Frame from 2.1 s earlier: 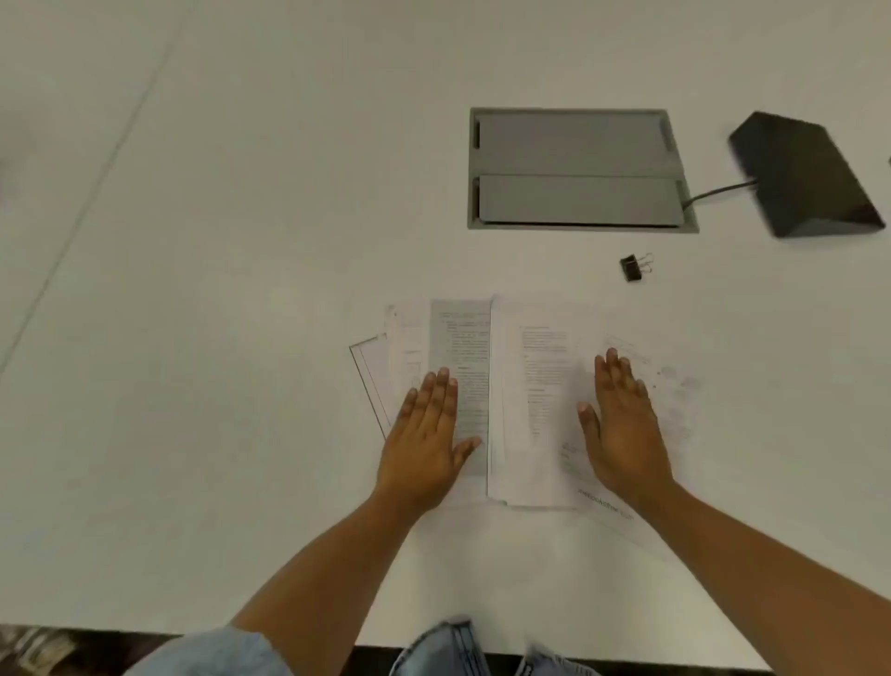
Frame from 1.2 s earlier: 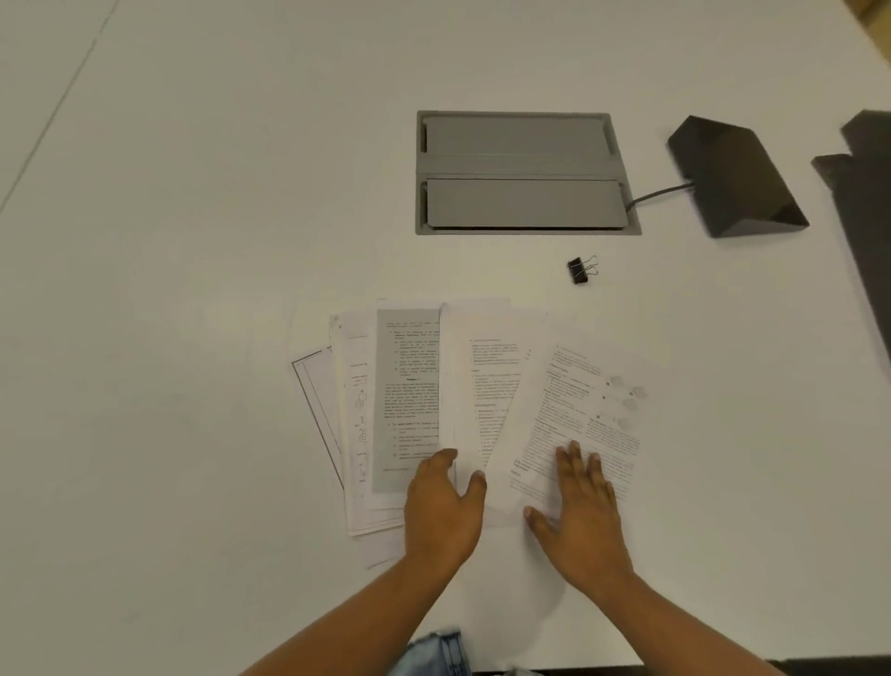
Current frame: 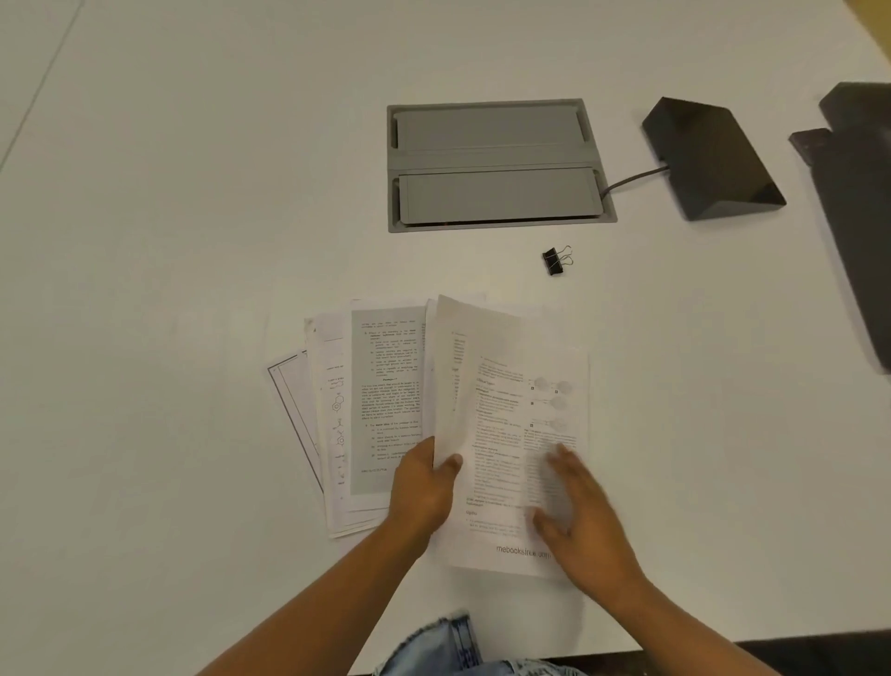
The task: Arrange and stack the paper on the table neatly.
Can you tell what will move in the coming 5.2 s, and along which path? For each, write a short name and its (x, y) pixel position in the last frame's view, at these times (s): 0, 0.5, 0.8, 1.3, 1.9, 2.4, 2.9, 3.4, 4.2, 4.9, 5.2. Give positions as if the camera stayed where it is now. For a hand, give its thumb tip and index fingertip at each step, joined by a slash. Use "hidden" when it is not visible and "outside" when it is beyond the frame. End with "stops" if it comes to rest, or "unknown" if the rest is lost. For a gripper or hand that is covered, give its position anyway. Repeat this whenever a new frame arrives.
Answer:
printed sheets with diagrams and web address: (512, 443) (522, 460) (482, 451) (377, 465) (349, 461) (338, 458) (306, 445) (361, 437) hidden hidden hidden
printed sheets with small grid table: hidden hidden hidden (508, 402) (503, 402) (485, 405) (538, 409) (552, 393) (449, 393) (452, 408) (451, 397)
left hand: (460, 449)/(457, 435) (443, 454)/(461, 452) (402, 456)/(416, 450) (308, 486)/(323, 482) (281, 487)/(295, 480) (276, 486)/(290, 478) (239, 471)/(253, 463) (302, 450)/(316, 441) (390, 431)/(391, 396) (395, 384)/(386, 364) (400, 377)/(376, 347)
right hand: (527, 507)/(548, 448) (577, 480)/(565, 463) (578, 443)/(553, 461) (523, 461)/(576, 438) (517, 449)/(568, 441) (519, 442)/(553, 430) (588, 446)/(598, 434) (607, 443)/(612, 426) (504, 441)/(509, 399) (498, 411)/(507, 387) (499, 400)/(516, 366)

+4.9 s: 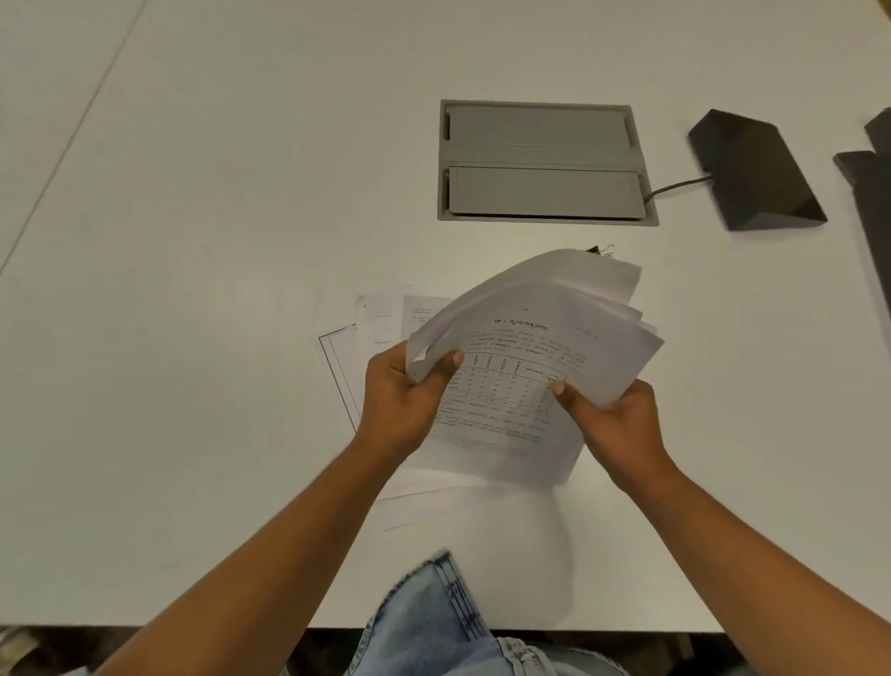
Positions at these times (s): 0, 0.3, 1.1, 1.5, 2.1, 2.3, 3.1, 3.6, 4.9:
printed sheets with small grid table: (515, 376) (521, 364) (560, 383) (602, 411) (618, 406) (614, 406) (608, 424) (651, 402) hidden
grey two-column text sheets: (423, 312) (423, 312) (423, 312) (434, 369) (444, 374) (439, 387) (431, 414) (337, 312) (598, 324)
left hand: (465, 350)/(464, 327) (475, 342)/(460, 310) (453, 405)/(426, 381) (442, 438)/(371, 393) (435, 422)/(421, 418) (404, 413)/(411, 424) (405, 429)/(413, 434) (296, 359)/(317, 360) (449, 385)/(455, 341)
right hand: (554, 385)/(565, 363) (561, 372)/(584, 340) (596, 437)/(590, 414) (634, 467)/(633, 451) (645, 464)/(641, 444) (641, 464)/(640, 441) (635, 483)/(634, 459) (672, 462)/(668, 435) (593, 409)/(573, 390)

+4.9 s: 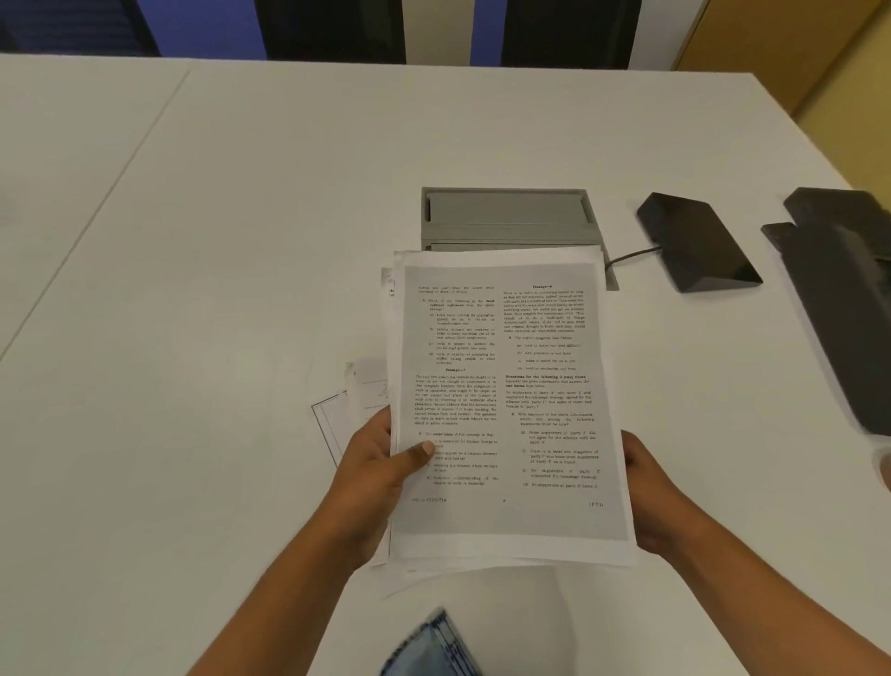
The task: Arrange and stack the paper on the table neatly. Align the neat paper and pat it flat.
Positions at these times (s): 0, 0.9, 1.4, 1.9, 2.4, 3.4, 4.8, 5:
grey two-column text sheets: (507, 404) (510, 449) (557, 455) (561, 462) (563, 460) (581, 465) (592, 454) (608, 361)
chemistry diagram sheets: (369, 390) (369, 390) (404, 442) (410, 437) (413, 439) (416, 426) (398, 396) (471, 411)
left hand: (434, 444)/(438, 404) (401, 448)/(427, 453) (417, 504)/(362, 481) (389, 485)/(375, 480) (385, 485)/(365, 473) (379, 474)/(377, 479) (336, 467)/(358, 448) (386, 472)/(401, 437)
right hand: (565, 461)/(545, 444) (582, 465)/(563, 453) (619, 488)/(604, 472) (625, 493)/(611, 478) (628, 491)/(612, 475) (640, 505)/(628, 490) (617, 492)/(604, 484) (573, 489)/(564, 484)

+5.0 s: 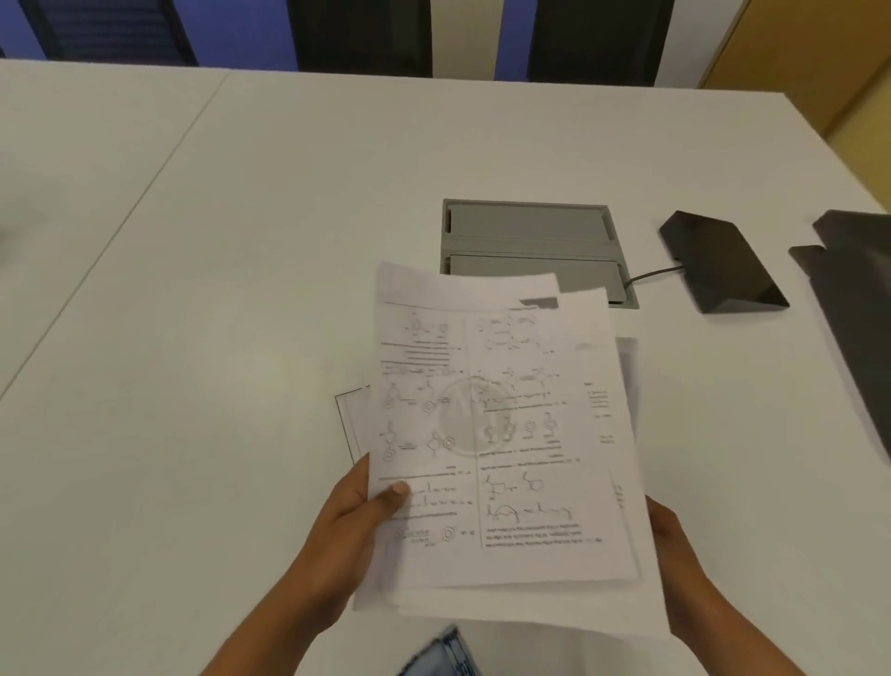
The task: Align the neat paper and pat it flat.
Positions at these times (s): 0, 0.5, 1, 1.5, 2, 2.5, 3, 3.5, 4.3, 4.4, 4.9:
grey two-column text sheets: (628, 383) (616, 348) hidden hidden hidden hidden hidden hidden hidden hidden hidden
chemistry diagram sheets: (490, 432) (494, 441) (506, 401) (531, 397) (528, 403) (529, 421) (524, 415) (543, 362) (535, 391) (537, 392) (578, 447)
left hand: (400, 486)/(416, 451) (410, 452)/(386, 411) (468, 440)/(453, 393) (484, 415)/(469, 382) (497, 394)/(478, 358) (489, 401)/(491, 376) (475, 384)/(486, 371) (486, 381)/(486, 365) (485, 420)/(476, 405) (477, 422)/(468, 407) (452, 437)/(429, 451)
right hand: (588, 513)/(579, 507) (585, 488)/(568, 468) (575, 434)/(570, 404) (567, 420)/(577, 380) (606, 382)/(603, 357) (607, 409)/(606, 356) (588, 421)/(589, 374) (584, 387)/(581, 365) (529, 443)/(541, 400) (529, 449)/(538, 411) (586, 504)/(587, 481)

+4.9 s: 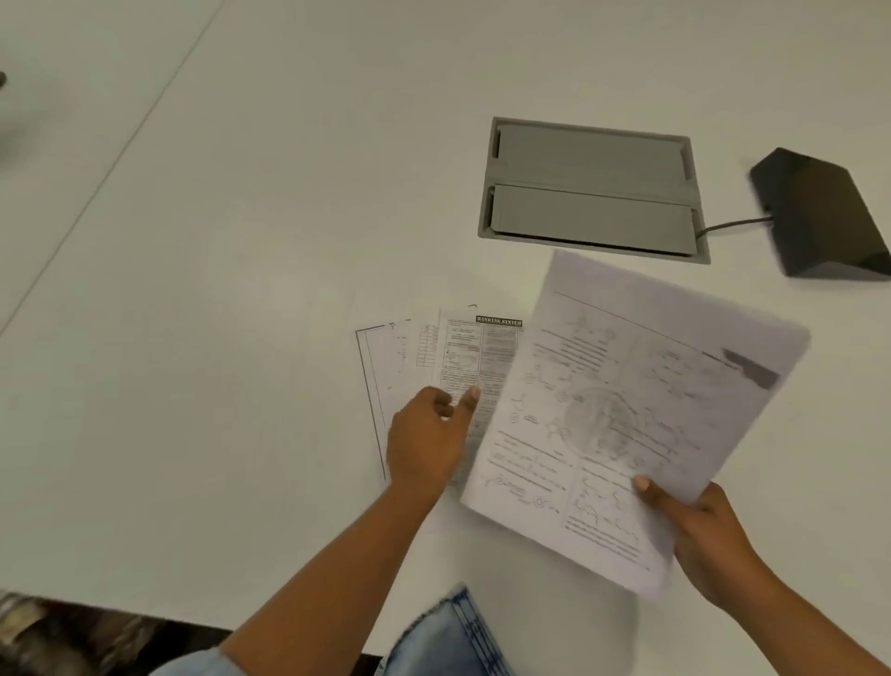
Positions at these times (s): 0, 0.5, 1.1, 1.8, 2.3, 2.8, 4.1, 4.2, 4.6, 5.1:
chemistry diagram sheets: (626, 415) (662, 445) (677, 456) (687, 458) (700, 448) (687, 451) (642, 442) (634, 441) (632, 441) (611, 440)
Banking System sheets: (480, 376) (485, 397) (493, 402) (483, 412) (475, 412) (458, 415) (391, 365) (397, 382) (346, 391) (290, 332)
left hand: (481, 388)/(454, 400) (479, 460)/(402, 439) (481, 460)/(393, 437) (460, 465)/(398, 446) (404, 431)/(410, 426) (402, 436)/(408, 460) (305, 390)/(304, 386) (315, 403)/(313, 398) (268, 422)/(272, 419) (197, 384)/(191, 378)
right hand: (628, 480)/(630, 453) (672, 523)/(675, 487) (689, 551)/(677, 503) (693, 530)/(692, 492) (717, 527)/(704, 484) (688, 524)/(688, 490) (650, 502)/(654, 478) (644, 499)/(648, 476) (644, 500)/(644, 479) (626, 496)/(627, 478)

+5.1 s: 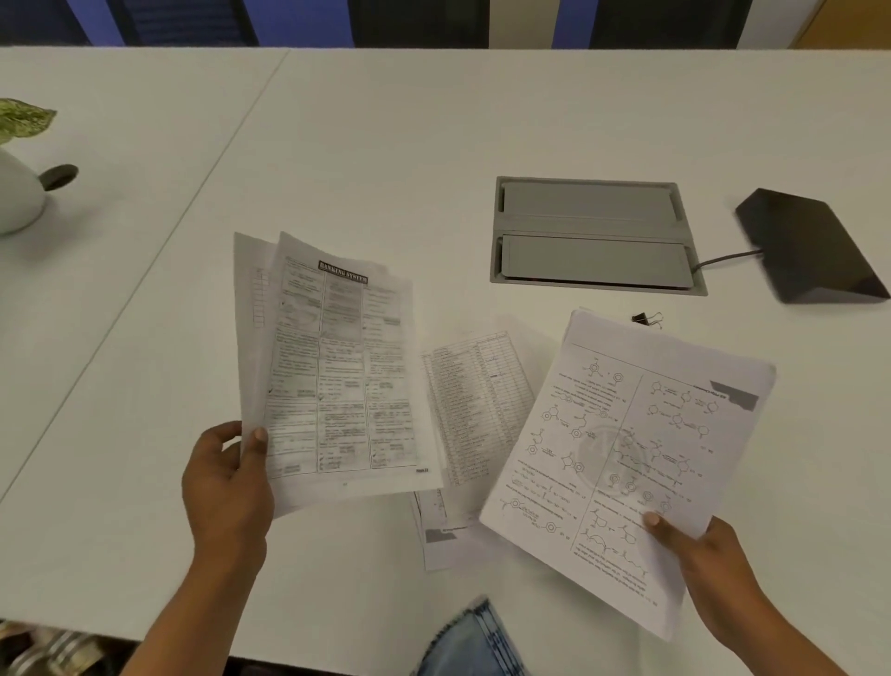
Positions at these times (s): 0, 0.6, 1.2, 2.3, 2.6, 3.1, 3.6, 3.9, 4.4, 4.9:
chemistry diagram sheets: (626, 463) (690, 374) hidden hidden hidden hidden hidden hidden hidden hidden
Banking System sheets: (337, 376) (561, 429) (563, 455) (596, 413) (613, 473) (654, 484) (657, 490) (658, 489) (657, 491) (671, 488)
sheets with long tabular list: (476, 415) (476, 415) (476, 415) (476, 415) (476, 415) (477, 417) (491, 428) (492, 430) (501, 431) (451, 419)
left hand: (262, 424)/(256, 420) (456, 445)/(474, 457) (505, 416)/(510, 402) (539, 409)/(540, 384) (490, 408)/(480, 408) (492, 476)/(439, 454) (472, 476)/(438, 470) (469, 482)/(421, 458) (462, 473)/(439, 457) (393, 439)/(392, 423)
right hand: (645, 515)/(644, 498) (614, 498)/(589, 483) (680, 429)/(612, 440) (648, 466)/(635, 442) (673, 506)/(663, 497) (703, 529)/(698, 518) (707, 532)/(705, 522) (707, 533)/(703, 519) (707, 535)/(704, 526) (718, 524)/(712, 519)

